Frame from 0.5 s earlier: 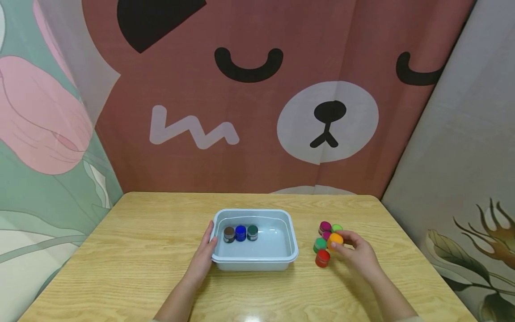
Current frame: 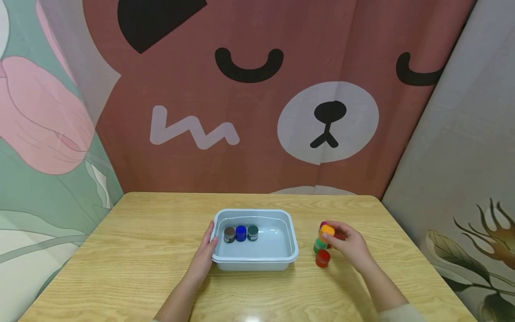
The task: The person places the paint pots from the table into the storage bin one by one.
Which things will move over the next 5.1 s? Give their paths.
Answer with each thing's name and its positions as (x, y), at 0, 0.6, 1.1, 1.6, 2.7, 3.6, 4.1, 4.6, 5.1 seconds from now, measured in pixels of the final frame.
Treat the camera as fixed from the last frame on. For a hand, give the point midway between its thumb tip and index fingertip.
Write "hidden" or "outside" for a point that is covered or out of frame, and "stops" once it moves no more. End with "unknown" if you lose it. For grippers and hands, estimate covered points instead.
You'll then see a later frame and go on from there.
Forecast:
orange paint pot: (327, 233) (310, 221) (291, 215) (276, 217) (264, 224) (266, 226) (264, 227) stops
right hand: (326, 228) (308, 217) (289, 212) (275, 214) (262, 223) (263, 227) (262, 228) (261, 227) (260, 232)

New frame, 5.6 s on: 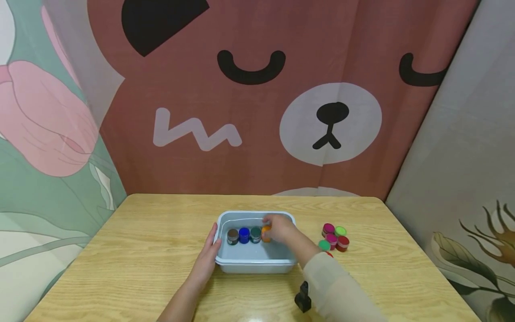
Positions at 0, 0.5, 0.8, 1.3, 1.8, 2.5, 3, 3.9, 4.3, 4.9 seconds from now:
bright red paint pot: (330, 255) (330, 255) (330, 255) (330, 255) (330, 255) (330, 255) (326, 260) (325, 260) (325, 257) (322, 244)
right hand: (264, 231) (274, 220) (285, 214) (307, 217) (321, 231) (325, 250) (325, 255) (326, 259) (325, 254) (321, 240)

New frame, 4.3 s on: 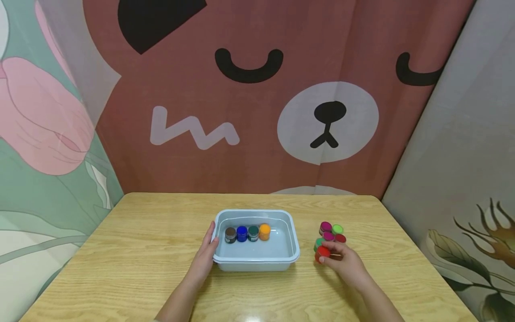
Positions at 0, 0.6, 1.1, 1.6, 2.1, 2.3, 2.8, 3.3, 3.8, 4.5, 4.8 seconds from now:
bright red paint pot: (323, 255) (319, 242) (306, 230) (286, 223) (263, 224) (256, 223) (239, 230) (233, 235) (231, 240) stops
right hand: (322, 252) (318, 238) (306, 227) (286, 220) (262, 222) (254, 222) (237, 229) (230, 236) (227, 242) stops

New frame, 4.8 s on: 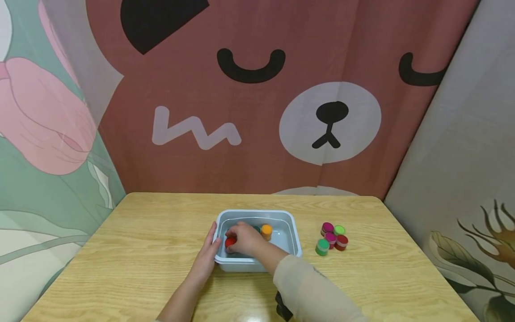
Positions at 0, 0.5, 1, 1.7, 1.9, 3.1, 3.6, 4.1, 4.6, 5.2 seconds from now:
right hand: (227, 245) (230, 239) (242, 227) (268, 220) (275, 219) (323, 232) (324, 238) (322, 243) (318, 246) (318, 244)

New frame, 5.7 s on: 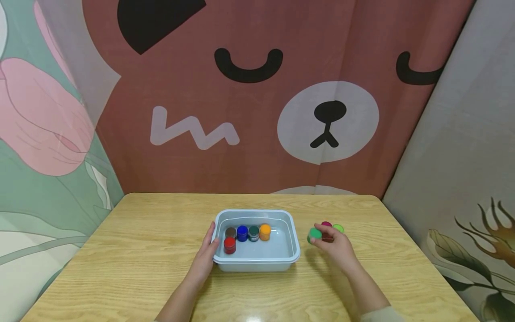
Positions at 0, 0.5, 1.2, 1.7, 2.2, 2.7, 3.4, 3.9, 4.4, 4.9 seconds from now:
mint green paint pot: (315, 236) (301, 224) (273, 226) (260, 227) (247, 231) (243, 237) (244, 246) stops
right hand: (315, 233) (301, 221) (272, 223) (259, 224) (246, 229) (243, 236) (242, 240) (242, 238) (247, 229) (255, 224)

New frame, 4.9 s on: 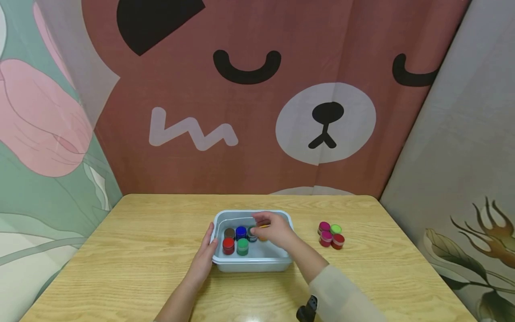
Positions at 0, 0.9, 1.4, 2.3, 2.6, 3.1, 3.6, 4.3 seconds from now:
right hand: (253, 224) (281, 215) (302, 215) (338, 223) (343, 228) (342, 234) (341, 237) (340, 238)

